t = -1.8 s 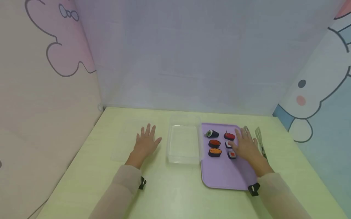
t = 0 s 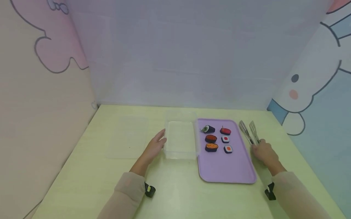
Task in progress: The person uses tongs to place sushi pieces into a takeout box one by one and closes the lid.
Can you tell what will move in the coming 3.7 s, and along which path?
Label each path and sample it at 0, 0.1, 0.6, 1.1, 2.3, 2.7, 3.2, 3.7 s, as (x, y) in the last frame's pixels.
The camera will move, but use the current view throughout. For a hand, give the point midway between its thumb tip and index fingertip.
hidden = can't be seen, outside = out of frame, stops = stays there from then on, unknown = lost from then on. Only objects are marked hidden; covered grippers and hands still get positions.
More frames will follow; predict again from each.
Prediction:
metal tongs: (254, 142) (254, 141) (251, 133) (236, 128) (223, 132) (222, 128) (213, 118) (194, 121)
cone hand roll sushi with green filling: (208, 129) (208, 129) (208, 129) (208, 129) (208, 130) (208, 125) (198, 116) (182, 121)
right hand: (258, 144) (259, 143) (255, 138) (243, 134) (230, 135) (232, 132) (224, 124) (206, 125)

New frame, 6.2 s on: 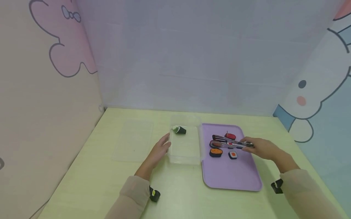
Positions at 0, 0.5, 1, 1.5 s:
metal tongs: (233, 143) (232, 140) (226, 131) (203, 132)
dark red roe oval sushi: (216, 144) (216, 140) (208, 131) (188, 134)
right hand: (240, 147) (241, 144) (235, 136) (212, 135)

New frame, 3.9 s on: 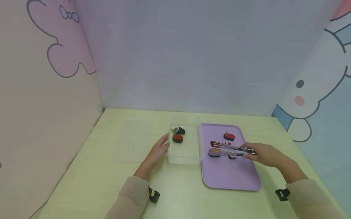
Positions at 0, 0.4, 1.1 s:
metal tongs: (231, 150) (230, 151) (230, 141)
orange roe oval sushi: (214, 153) (215, 153) (212, 142)
right hand: (241, 154) (240, 156) (240, 146)

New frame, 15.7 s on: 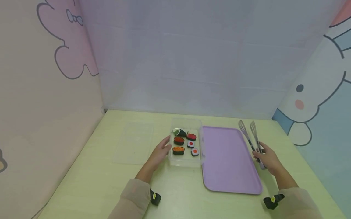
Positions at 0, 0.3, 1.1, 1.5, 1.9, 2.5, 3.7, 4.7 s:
clear plastic lid: (134, 143) (134, 143) (134, 143) (134, 143) (134, 143) (134, 143) (132, 148) (172, 131)

